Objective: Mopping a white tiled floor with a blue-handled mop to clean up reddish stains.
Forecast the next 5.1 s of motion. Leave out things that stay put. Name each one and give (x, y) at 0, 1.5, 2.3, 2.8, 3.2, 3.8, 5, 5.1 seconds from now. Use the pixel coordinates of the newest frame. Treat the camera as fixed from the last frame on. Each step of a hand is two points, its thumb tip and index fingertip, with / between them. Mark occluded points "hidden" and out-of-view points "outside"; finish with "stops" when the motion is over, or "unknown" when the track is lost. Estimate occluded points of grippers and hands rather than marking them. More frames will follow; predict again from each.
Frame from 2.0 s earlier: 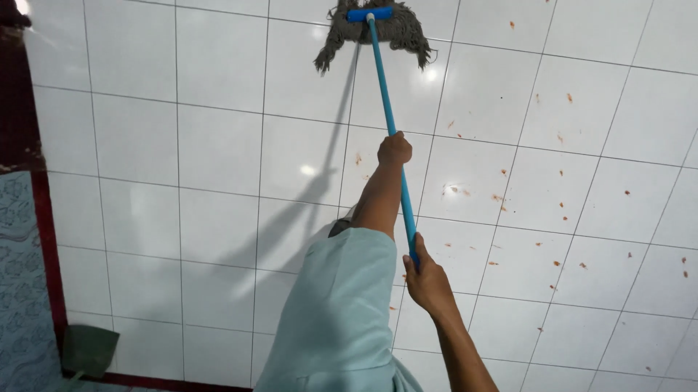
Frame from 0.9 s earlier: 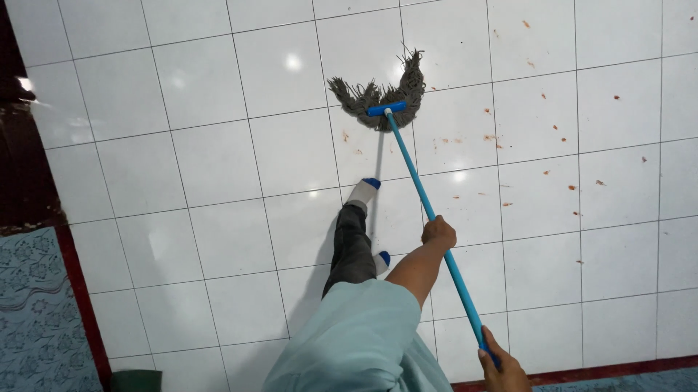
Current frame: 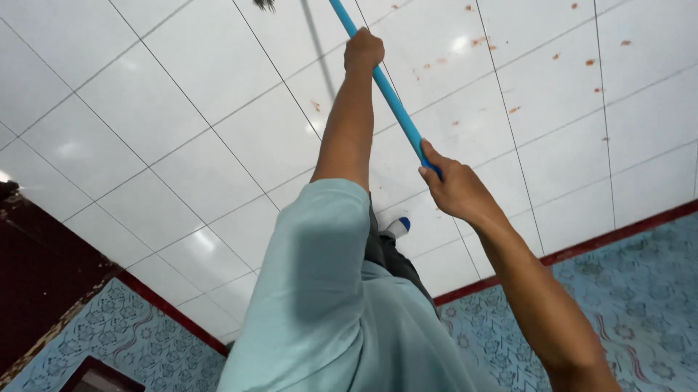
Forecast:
blue-handled string mop: (349, 26) (425, 227) (381, 179) (440, 283) (446, 277) (368, 172) (431, 326) (431, 324)
left hand: (371, 47)/(371, 43) (448, 230)/(440, 216) (400, 176)/(397, 168) (461, 287)/(456, 278) (476, 292)/(472, 286) (400, 170)/(396, 161) (457, 339)/(454, 329) (458, 336)/(455, 327)
right hand: (424, 171)/(425, 144) (504, 354)/(505, 334) (453, 306)/(453, 277) outside/(510, 375) outside/(534, 373) (453, 296)/(455, 269) outside outside

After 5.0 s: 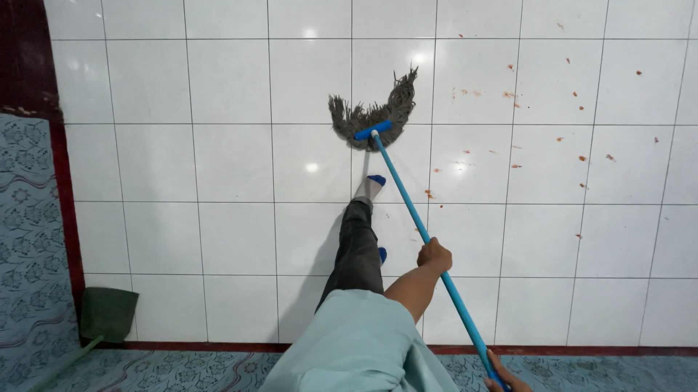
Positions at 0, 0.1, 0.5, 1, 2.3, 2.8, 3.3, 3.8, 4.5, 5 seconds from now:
blue-handled string mop: (418, 221) (419, 220) (410, 134) (408, 45) (466, 130) (487, 49) (488, 195) (500, 235) (478, 55) (459, 144)
left hand: (440, 250)/(437, 245) (441, 248)/(439, 243) (429, 163)/(427, 162) (422, 84)/(422, 88) (474, 162)/(466, 159) (485, 89)/(480, 90) (496, 227)/(492, 223) (519, 269)/(514, 263) (481, 90)/(477, 91) (463, 177)/(448, 152)
right hand: (481, 373)/(488, 348) (484, 369)/(491, 345) (467, 244)/(471, 234) (465, 141)/(464, 131) (502, 244)/(504, 237) (528, 145)/(526, 140) (533, 335)/(535, 319) (561, 386)/(567, 374) (537, 148)/(534, 144) (505, 271)/(502, 254)

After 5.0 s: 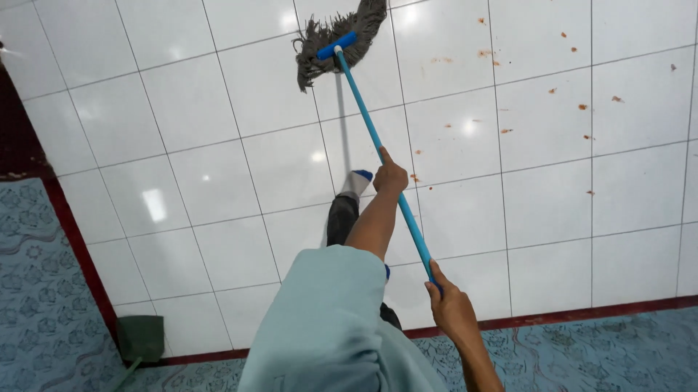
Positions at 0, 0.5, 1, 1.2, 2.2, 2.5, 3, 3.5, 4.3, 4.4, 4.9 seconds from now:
blue-handled string mop: (376, 142) (419, 302) (427, 310) (402, 280) (388, 345) (414, 365) (414, 308) (414, 239) (466, 372) (468, 368) (437, 248)
left hand: (397, 172)/(378, 147) (441, 337)/(421, 303) (457, 349)/(431, 311) (433, 313)/(406, 279) (411, 376)/(390, 342) outside/(416, 374) (432, 348)/(414, 316) (429, 258)/(413, 230) outside/(468, 372) outside/(469, 367) (453, 283)/(437, 249)
right hand: (430, 282)/(432, 261) outside outside outside outside outside outside (461, 384)/(460, 359) outside outside outside/(488, 383)

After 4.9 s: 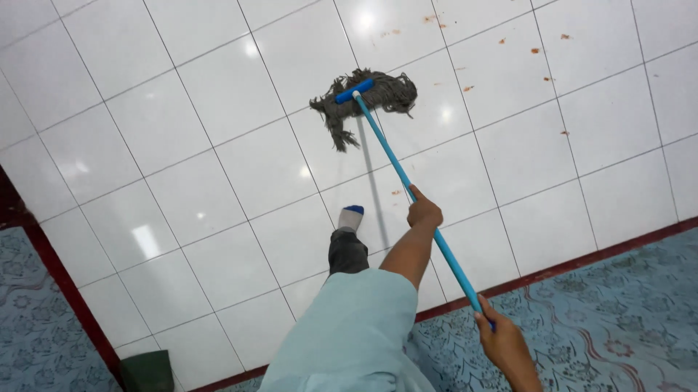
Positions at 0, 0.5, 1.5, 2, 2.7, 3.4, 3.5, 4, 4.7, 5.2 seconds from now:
blue-handled string mop: (404, 177) (356, 127) (407, 298) (343, 168) (363, 92) (467, 220) (477, 249) (514, 291) (657, 249) (568, 265)
left hand: (430, 214)/(407, 184) (375, 158)/(360, 135) (436, 331)/(410, 298) (373, 192)/(352, 169) (385, 78)/(398, 85) (459, 172)/(467, 168) (467, 200)/(481, 198) (499, 254)/(509, 248) (649, 225)/(650, 225) (584, 238)/(561, 246)
right hand: (477, 310)/(481, 297) (399, 252)/(404, 233) outside (406, 308)/(414, 276) (490, 126)/(496, 125) (666, 220)/(683, 217) (669, 263)/(679, 254) outside/(669, 302) outside outside

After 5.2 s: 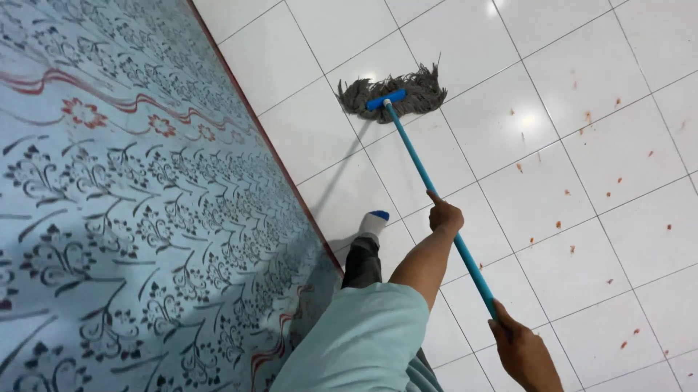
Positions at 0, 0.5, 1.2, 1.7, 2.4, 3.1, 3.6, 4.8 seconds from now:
blue-handled string mop: (428, 183) (371, 117) (400, 274) (362, 233) (293, 195) (348, 309) (297, 207) (443, 250)
left hand: (446, 208)/(429, 197) (392, 145)/(380, 131) (426, 294)/(406, 272) (391, 246)/(370, 228) (326, 203)/(311, 192) (377, 296)/(356, 279) (327, 211)/(310, 199) (464, 264)/(443, 241)
right hand: (495, 323)/(496, 303) (419, 236)/(422, 215) outside/(483, 391) (441, 358)/(441, 327) (366, 315)/(350, 281) outside (371, 310)/(371, 281) outside/(523, 379)

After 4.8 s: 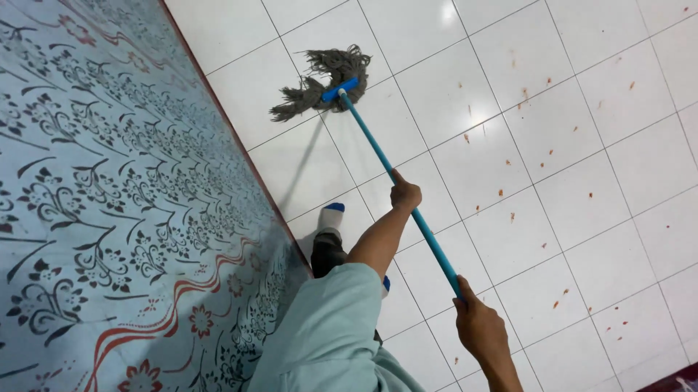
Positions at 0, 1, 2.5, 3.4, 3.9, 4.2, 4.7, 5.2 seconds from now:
blue-handled string mop: (387, 166) (354, 85) (361, 34) (278, 10) outside outside outside outside
left hand: (409, 189)/(390, 169) (389, 113)/(366, 100) (423, 41)/(371, 47) (329, 14)/(297, 41) (265, 23)/(253, 48) (299, 13)/(281, 37) outside outside
right hand: (459, 300)/(460, 277) (440, 189)/(448, 167) (608, 88)/(595, 71) outside outside outside outside outside

